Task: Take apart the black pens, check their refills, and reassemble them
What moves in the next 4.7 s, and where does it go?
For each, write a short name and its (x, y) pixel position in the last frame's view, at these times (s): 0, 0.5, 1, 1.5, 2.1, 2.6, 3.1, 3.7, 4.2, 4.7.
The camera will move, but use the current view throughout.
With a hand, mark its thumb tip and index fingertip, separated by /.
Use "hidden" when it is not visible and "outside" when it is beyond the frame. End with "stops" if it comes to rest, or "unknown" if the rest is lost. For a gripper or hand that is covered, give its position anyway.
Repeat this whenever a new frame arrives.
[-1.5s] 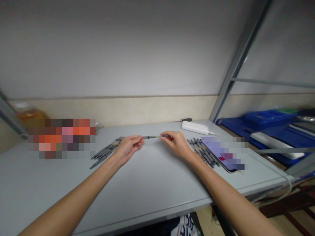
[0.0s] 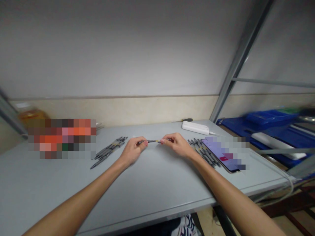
black pen: (155, 141) (155, 140) (156, 139) (178, 135) (177, 132) (178, 132) (178, 139) (184, 144) (190, 146) (192, 147)
left hand: (149, 142)/(147, 148) (149, 142)/(150, 147) (152, 143)/(152, 147) (148, 142)/(148, 146) (144, 143)/(143, 148) (144, 144)/(144, 148) (131, 143)/(132, 140) (124, 144)/(128, 142) stops
right hand: (160, 140)/(161, 146) (159, 140)/(160, 145) (161, 137)/(161, 140) (185, 115)/(183, 124) (180, 113)/(184, 121) (180, 114)/(184, 121) (171, 130)/(169, 133) (182, 140)/(184, 141) (186, 141)/(187, 139) (187, 144)/(189, 143)

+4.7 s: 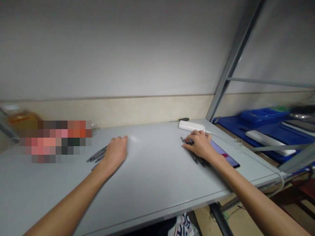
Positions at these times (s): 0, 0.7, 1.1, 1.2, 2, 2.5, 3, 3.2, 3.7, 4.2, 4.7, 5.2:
black pen: hidden hidden hidden hidden (150, 148) (150, 143) (152, 148) (152, 151) (154, 151) (154, 148) (155, 153) (153, 153)
left hand: (119, 145)/(125, 143) (121, 146)/(126, 143) (120, 147)/(125, 145) (120, 147)/(126, 145) (151, 151)/(150, 145) (143, 145)/(145, 144) (150, 150)/(147, 152) (151, 152)/(147, 155) (155, 151)/(146, 161) (153, 150)/(150, 153) (151, 148)/(150, 152) (147, 148)/(147, 152)
right hand: (184, 144)/(186, 142) (187, 146)/(190, 148) (186, 145)/(189, 146) (183, 144)/(186, 144) (153, 151)/(154, 149) (152, 149)/(153, 145) (152, 150)/(157, 154) (153, 151)/(157, 151) (152, 146)/(157, 149) (155, 145)/(159, 148) (150, 161)/(159, 161) (153, 153)/(154, 156)

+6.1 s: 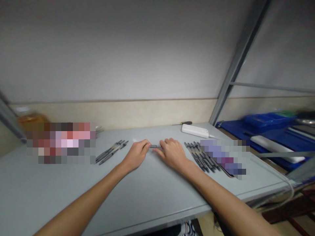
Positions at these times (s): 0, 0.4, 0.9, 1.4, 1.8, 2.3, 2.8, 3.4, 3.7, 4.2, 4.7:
black pen: (155, 146) (153, 145) (155, 144) (155, 142) (155, 141) (155, 139) (154, 138) (148, 134) (149, 135) stops
left hand: (151, 144)/(151, 150) (147, 141)/(146, 143) (145, 139)/(143, 141) (146, 139)/(143, 141) (145, 139)/(143, 141) (144, 138)/(141, 140) (142, 135)/(140, 142) (135, 131)/(132, 138) (136, 132)/(133, 138) (136, 131)/(134, 139) (139, 133)/(136, 140)
right hand: (157, 148)/(161, 147) (157, 148)/(158, 149) (161, 142)/(165, 151) (161, 142)/(162, 145) (161, 145)/(164, 140) (163, 139)/(163, 140) (165, 139)/(166, 136) (170, 134)/(170, 132) (170, 135)/(170, 132) stops

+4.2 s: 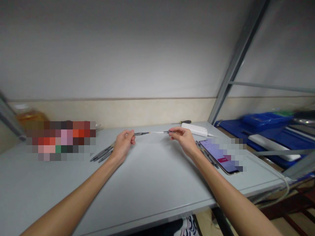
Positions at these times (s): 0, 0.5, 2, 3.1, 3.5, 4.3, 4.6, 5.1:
black pen: (148, 133) (149, 134) (155, 137) (154, 139) (154, 138) (155, 141) stops
left hand: (135, 130)/(133, 137) (138, 131)/(135, 138) (143, 136)/(141, 139) (144, 137)/(141, 140) (144, 136)/(141, 140) (147, 141)/(145, 147) (145, 141)/(144, 147) (145, 142)/(146, 145)
right hand: (169, 133)/(169, 131) (167, 134)/(168, 132) (161, 141)/(160, 134) (162, 138)/(162, 140) (161, 140)/(160, 135) (162, 139)/(164, 146) (161, 142)/(161, 149) (161, 141)/(163, 150)

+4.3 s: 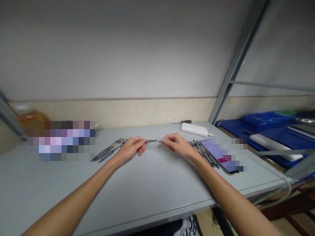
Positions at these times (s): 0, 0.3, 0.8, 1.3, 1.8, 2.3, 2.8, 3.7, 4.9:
black pen: (155, 141) (155, 142) (156, 142) (158, 139) (162, 139) (172, 138) (172, 134) (174, 135) (172, 141)
left hand: (147, 140)/(145, 147) (145, 141)/(144, 147) (145, 142)/(146, 145) (151, 144)/(151, 146) (157, 149)/(156, 155) (142, 142)/(141, 146) (138, 143)/(138, 146) (138, 145)/(138, 147) (139, 145)/(139, 148)
right hand: (161, 139)/(164, 146) (161, 142)/(161, 148) (161, 141)/(163, 150) (164, 133)/(164, 136) (165, 132)/(166, 136) (178, 116)/(177, 128) (179, 115)/(181, 125) (184, 114)/(186, 125) (163, 131)/(160, 133)

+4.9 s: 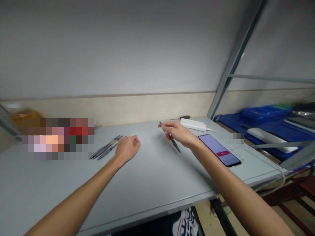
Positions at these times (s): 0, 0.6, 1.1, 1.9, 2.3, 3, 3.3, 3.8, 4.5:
black pen: (170, 137) (181, 141) (185, 142) hidden hidden hidden hidden hidden hidden
left hand: (138, 142)/(138, 145) (138, 142)/(139, 145) (138, 142)/(139, 145) (123, 141)/(124, 138) (123, 142)/(128, 139) (147, 147)/(149, 145) (148, 144)/(150, 143) (155, 148)/(152, 150) (153, 145)/(154, 146)
right hand: (162, 127)/(159, 129) (178, 138)/(180, 139) (180, 141)/(183, 136) (171, 141)/(171, 136) (157, 143)/(156, 139) (158, 139)/(157, 142) (153, 149)/(154, 144) (157, 146)/(160, 147) (159, 142)/(161, 143)

